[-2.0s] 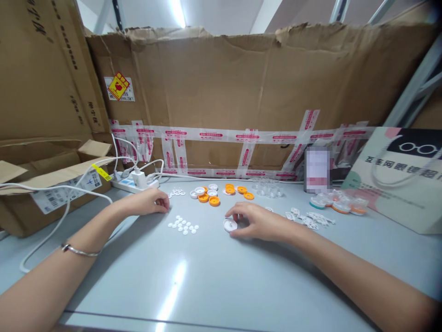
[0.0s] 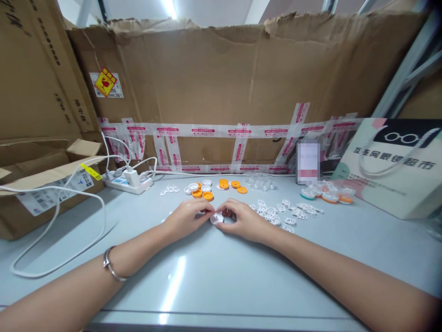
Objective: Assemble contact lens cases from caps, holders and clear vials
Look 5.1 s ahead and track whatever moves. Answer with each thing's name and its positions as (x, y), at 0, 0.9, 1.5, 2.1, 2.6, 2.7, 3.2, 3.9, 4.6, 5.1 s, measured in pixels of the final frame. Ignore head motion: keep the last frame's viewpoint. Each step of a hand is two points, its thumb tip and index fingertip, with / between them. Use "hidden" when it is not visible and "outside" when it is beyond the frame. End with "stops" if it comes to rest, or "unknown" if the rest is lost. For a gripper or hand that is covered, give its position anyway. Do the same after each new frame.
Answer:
small white disc: hidden hidden hidden hidden hidden hidden hidden hidden (173, 212) (212, 218)
left hand: (213, 213)/(216, 217) (216, 218)/(217, 222) (217, 219)/(217, 220) (208, 225)/(217, 225) (206, 223)/(220, 221) (205, 223)/(220, 222) (202, 226)/(217, 225) (163, 215)/(165, 216) (168, 212)/(173, 215) (210, 218)/(213, 222)
right hand: (217, 224)/(215, 217) (218, 227)/(215, 219) (218, 227)/(216, 220) (218, 226)/(214, 217) (218, 225)/(215, 222) (218, 225)/(215, 223) (218, 226)/(219, 228) (219, 228)/(217, 215) (221, 226)/(214, 212) (220, 226)/(214, 216)

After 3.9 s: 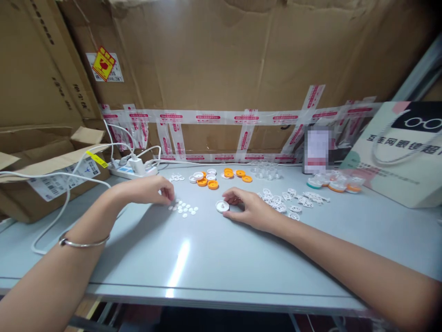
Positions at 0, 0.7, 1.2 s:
small white disc: hidden (180, 199) (219, 204)
left hand: (170, 202)/(173, 203) (176, 198)/(181, 202) (217, 204)/(220, 209)

